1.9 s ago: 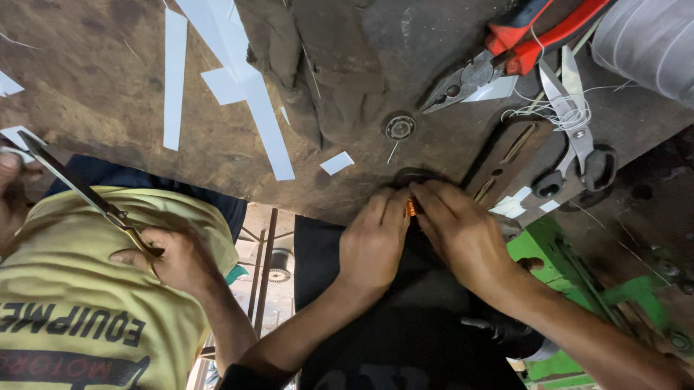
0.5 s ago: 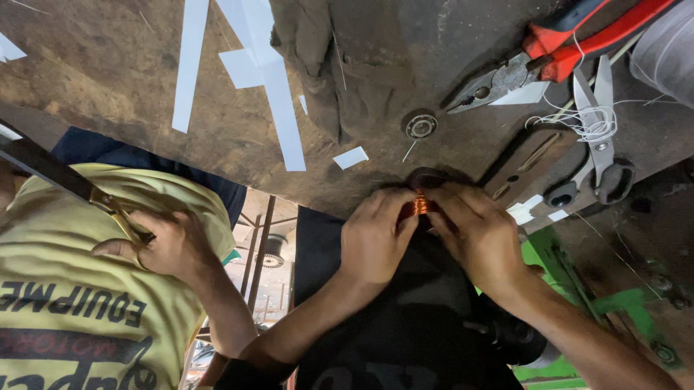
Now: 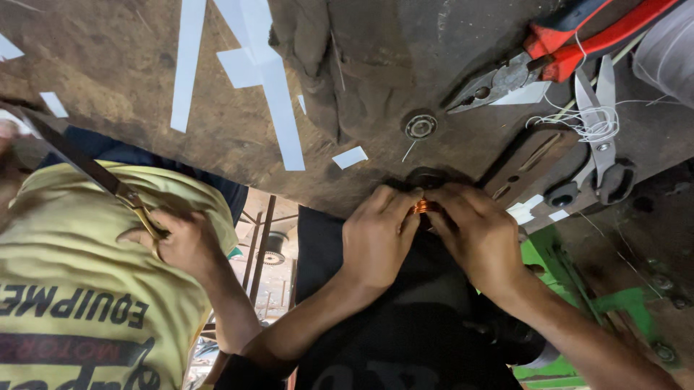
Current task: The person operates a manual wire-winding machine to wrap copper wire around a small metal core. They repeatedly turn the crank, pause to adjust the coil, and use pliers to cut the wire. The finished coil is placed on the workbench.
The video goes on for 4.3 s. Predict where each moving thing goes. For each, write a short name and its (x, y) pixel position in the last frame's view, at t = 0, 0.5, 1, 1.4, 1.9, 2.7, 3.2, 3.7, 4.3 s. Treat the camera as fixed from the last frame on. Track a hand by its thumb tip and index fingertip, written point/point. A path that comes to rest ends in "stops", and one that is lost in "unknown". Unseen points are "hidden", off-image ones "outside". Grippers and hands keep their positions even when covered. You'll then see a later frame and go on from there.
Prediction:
copper wire coil: (421, 206) (424, 205) (425, 200) (425, 194) (425, 191) (413, 205) (426, 210) (428, 217) (429, 216)
short white paper strip: (522, 94) (522, 94) (522, 94) (522, 94) (522, 94) (522, 94) (522, 94) (522, 94) (499, 94)
left hand: (415, 216)/(418, 192) (413, 213)/(419, 183) (419, 205)/(418, 183) (421, 201)/(417, 183) (415, 199)/(416, 168) (412, 212)/(402, 195) (412, 210)/(418, 176) (420, 223)/(421, 187) (419, 229)/(424, 196)
right hand: (430, 213)/(432, 190) (434, 213)/(435, 187) (437, 211)/(434, 180) (437, 202)/(433, 175) (436, 199)/(433, 173) (429, 204)/(426, 170) (434, 216)/(436, 184) (432, 231)/(441, 192) (492, 107)/(503, 84)

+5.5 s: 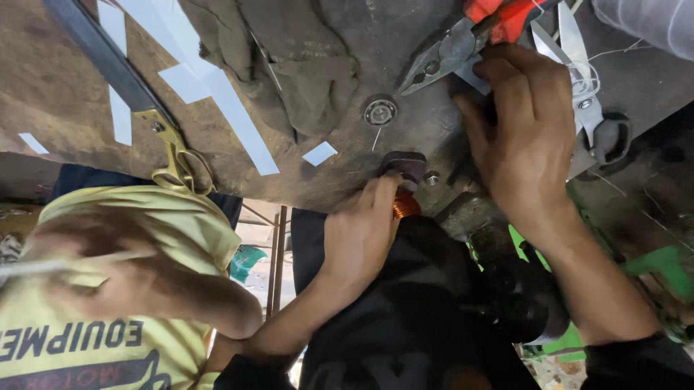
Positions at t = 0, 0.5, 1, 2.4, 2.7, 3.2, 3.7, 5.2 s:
copper wire coil: (404, 205) (405, 209) (402, 203) (403, 205) (403, 204) (402, 205) (406, 206) (402, 235)
short white paper strip: (475, 75) (475, 89) (463, 81) (411, 150) (425, 173) (416, 180) (423, 184) (454, 102)
left hand: (390, 207)/(392, 182) (395, 211)/(397, 185) (396, 208)/(392, 186) (403, 217)/(394, 181) (400, 212)/(392, 185) (398, 215)/(394, 176) (400, 217)/(404, 180) (415, 264)/(411, 216)
right hand: (464, 102)/(487, 73) (468, 103)/(500, 77) (463, 95)/(491, 70) (428, 161)/(432, 143) (443, 183)/(439, 168) (427, 184)/(420, 169) (433, 183)/(430, 170) (428, 257)/(413, 192)

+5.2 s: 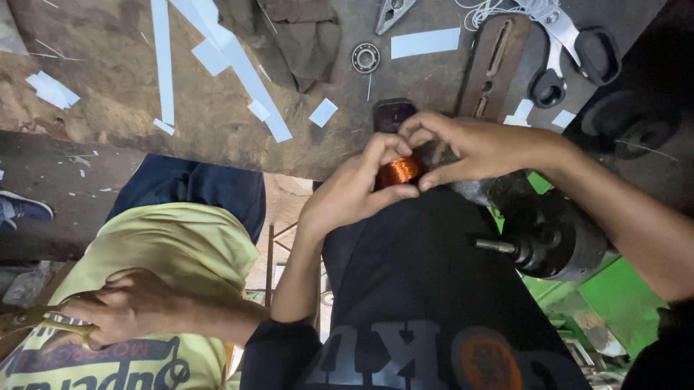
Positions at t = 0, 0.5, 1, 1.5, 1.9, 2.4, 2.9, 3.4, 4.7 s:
copper wire coil: (399, 171) (396, 159) (414, 185) (418, 222) (413, 213) (408, 204) (412, 187) (409, 194) (418, 206)
left hand: (413, 193)/(401, 147) (392, 159)/(386, 151) (408, 167)/(401, 161) (404, 212)/(395, 203) (401, 208)/(393, 198) (397, 194)/(391, 184) (386, 235)/(369, 212) (409, 240)/(406, 228) (406, 241)/(398, 234)
right hand: (426, 189)/(405, 138) (406, 173)/(393, 153) outside/(546, 387) (441, 240)/(442, 219) (420, 234)/(410, 209) (414, 220)/(404, 207) (424, 215)/(414, 209) (422, 214)/(412, 210) (426, 242)/(415, 237)

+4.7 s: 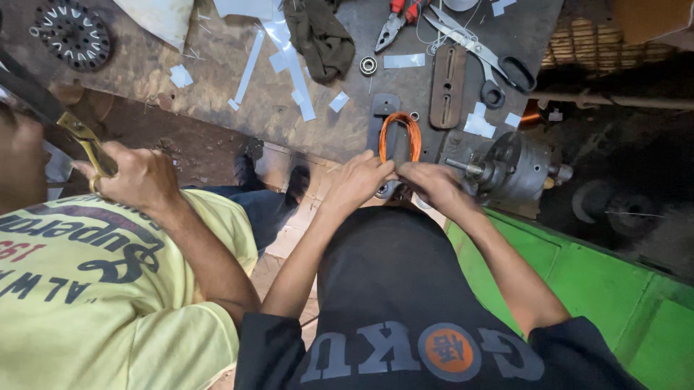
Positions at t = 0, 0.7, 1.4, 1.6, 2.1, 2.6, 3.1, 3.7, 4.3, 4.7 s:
copper wire coil: (399, 141) (396, 128) (386, 125) (388, 128) (388, 121) (381, 119) (385, 130) (388, 131) (386, 126) (376, 111)
white string: (450, 41) (450, 41) (422, 30) (425, 35) (448, 22) (436, 44) (453, 88) (452, 94) (418, 86) (412, 94)
left hand: (392, 177)/(386, 170) (390, 163)/(385, 163) (384, 160)/(381, 160) (384, 158)/(380, 157) (384, 158)/(381, 156) (382, 153)/(379, 151) (383, 164)/(377, 164) (386, 167)/(381, 164) (384, 167)/(383, 161) (380, 151)/(377, 147)
right hand: (410, 185)/(399, 171) (398, 170)/(396, 157) outside outside (448, 64)/(422, 58) (399, 123)/(397, 100) (507, 162)/(507, 145) (497, 154)/(494, 139) (406, 119)/(402, 103) (394, 139)/(389, 129)

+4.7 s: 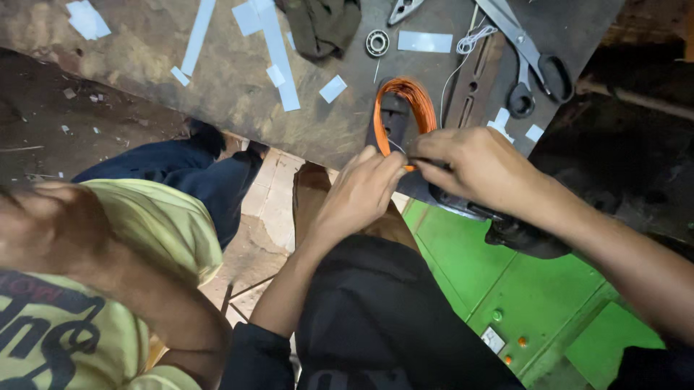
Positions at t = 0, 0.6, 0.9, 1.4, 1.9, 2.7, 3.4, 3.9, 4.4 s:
copper wire coil: (404, 121) (401, 113) (396, 112) (392, 112) (397, 112) (403, 110) (397, 102) (402, 105) (394, 129)
white string: (446, 87) (443, 93) (437, 88) (439, 86) (449, 89) (455, 90) (446, 78) (451, 79) (469, 83)
left hand: (401, 173)/(398, 167) (396, 151)/(392, 150) (392, 140)/(389, 127) (403, 183)/(376, 154) (380, 175)/(377, 164) (384, 150)/(393, 141) (391, 81)/(423, 65) (391, 114)/(404, 103) (413, 130)/(420, 125)
right hand: (424, 168)/(419, 151) (411, 165)/(414, 151) (409, 152)/(415, 143) (407, 147)/(416, 140) (410, 148)/(416, 138) (413, 154)/(415, 140) (414, 134)/(411, 116) (412, 140)/(408, 122) (412, 154)/(400, 133)

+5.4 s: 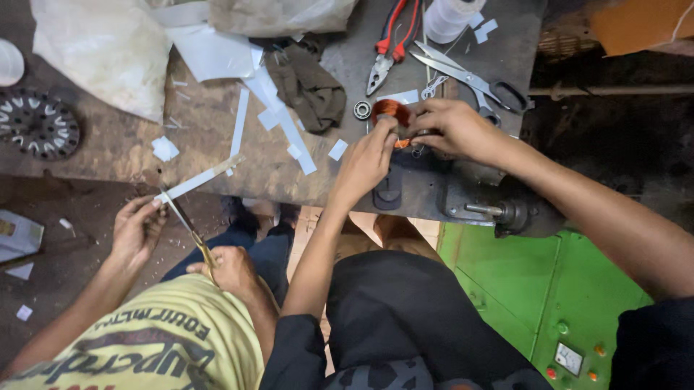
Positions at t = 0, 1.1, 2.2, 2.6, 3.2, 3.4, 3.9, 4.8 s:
copper wire coil: (393, 121) (398, 132) (394, 133) (391, 133) (389, 136) (391, 137) stops
white string: (432, 89) (435, 115) (426, 117) (430, 121) (424, 123) (424, 123) (431, 125) (434, 124)
left hand: (393, 136)/(393, 124) (379, 136)/(391, 118) (404, 167)/(406, 157) (402, 167)/(403, 157) (403, 175)/(405, 163) (403, 174)/(405, 157) (408, 165)/(401, 156) (404, 160)/(405, 159)
right hand: (418, 147)/(409, 134) (404, 160)/(406, 152) (410, 173)/(409, 171) (411, 171)/(413, 162) (410, 174)/(408, 173) (409, 175)/(410, 175) (410, 175)/(410, 172) (409, 182)/(410, 175)

